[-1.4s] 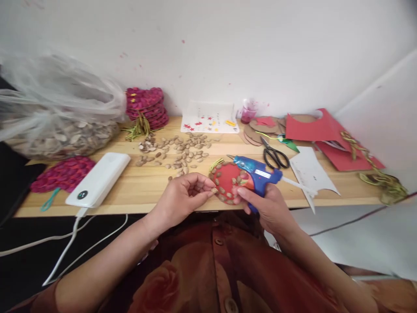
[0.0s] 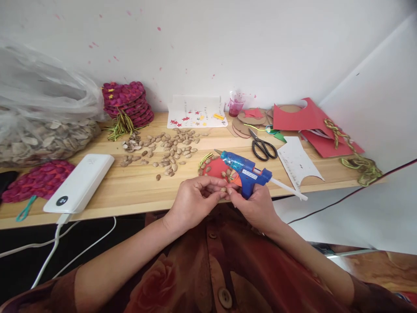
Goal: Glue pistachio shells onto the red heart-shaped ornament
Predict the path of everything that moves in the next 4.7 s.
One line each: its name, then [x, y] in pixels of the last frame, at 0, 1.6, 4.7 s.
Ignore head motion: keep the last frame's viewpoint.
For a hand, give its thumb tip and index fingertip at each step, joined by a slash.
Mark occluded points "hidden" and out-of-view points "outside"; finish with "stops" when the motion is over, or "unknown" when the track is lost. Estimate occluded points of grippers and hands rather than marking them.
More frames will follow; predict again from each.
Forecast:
blue hot glue gun: [248, 174] hidden [263, 159]
left hand: [229, 193]/[228, 186] [120, 154]/[128, 153] [125, 154]/[130, 151]

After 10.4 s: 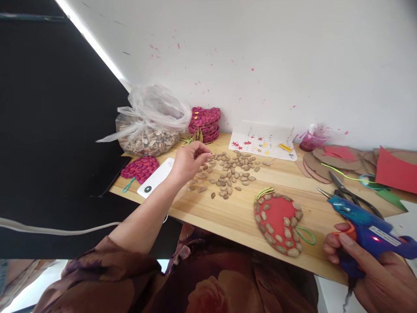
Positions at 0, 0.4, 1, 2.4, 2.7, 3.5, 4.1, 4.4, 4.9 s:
blue hot glue gun: [373, 233] [380, 237] outside hidden hidden outside stops
black scissors: [349, 193] [349, 193] [349, 193] [350, 201] [361, 195] [275, 229] [269, 225] [270, 246] [260, 245]
pistachio shell: [212, 155] [236, 184] [242, 203] [246, 218] [240, 214] [251, 226] [245, 222] [232, 210] [231, 210]
left hand: [211, 155]/[210, 154] [232, 185]/[231, 179] [241, 205]/[236, 195] [246, 221]/[242, 206] [240, 214]/[239, 204] [254, 231]/[247, 220] [246, 226]/[240, 216] [233, 215]/[228, 206] [231, 215]/[228, 205]

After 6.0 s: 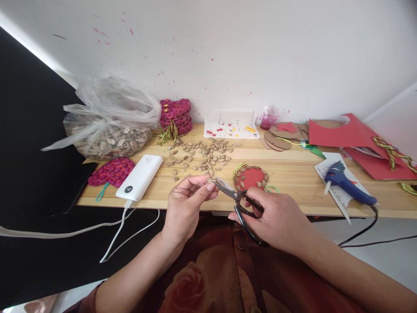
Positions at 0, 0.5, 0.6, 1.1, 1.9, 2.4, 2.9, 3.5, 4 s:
black scissors: [240, 202] [240, 202] [240, 202] [239, 202] [237, 201] [237, 200] [236, 200] [236, 199] [256, 175]
pistachio shell: [213, 180] [212, 180] [212, 180] [211, 181] [208, 183] [210, 182] [209, 182] [209, 183] [204, 179]
left hand: [213, 185]/[209, 179] [214, 185]/[210, 180] [214, 185]/[210, 180] [213, 185]/[208, 179] [210, 185]/[205, 181] [210, 186]/[205, 180] [211, 185]/[207, 181] [211, 186]/[206, 182] [205, 183]/[200, 179]
right hand: [232, 214]/[253, 211] [232, 215]/[255, 213] [231, 215]/[255, 213] [231, 213]/[253, 213] [230, 206]/[252, 210] [230, 210]/[249, 208] [227, 210]/[250, 208] [230, 204]/[251, 208] [255, 180]/[267, 186]

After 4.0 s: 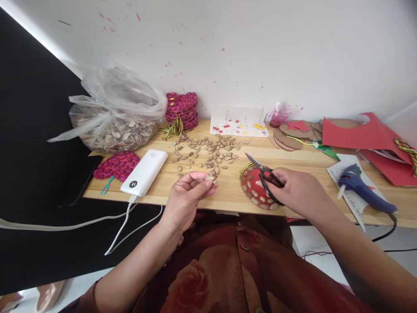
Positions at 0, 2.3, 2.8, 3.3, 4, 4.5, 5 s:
black scissors: [266, 175] [280, 151] stops
left hand: [213, 182]/[207, 177] [175, 137]/[179, 137] [181, 148]/[188, 145] [181, 144]/[188, 145] [183, 142]/[179, 147] [184, 150]/[188, 148] [181, 145]/[184, 146]
right hand: [264, 180]/[276, 187] [286, 164]/[285, 164] [287, 169]/[291, 171] stops

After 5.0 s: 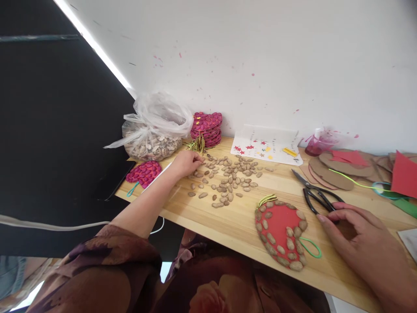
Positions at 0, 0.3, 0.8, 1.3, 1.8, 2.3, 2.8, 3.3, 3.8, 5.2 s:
left hand: [199, 162]/[202, 163] [199, 164]/[204, 162] [202, 164]/[204, 164] [200, 163]/[203, 162] [201, 161]/[204, 161] [209, 159]/[213, 159] [209, 159]/[210, 159] [208, 156]/[212, 156] [211, 158]/[211, 157] [217, 168]/[219, 167]

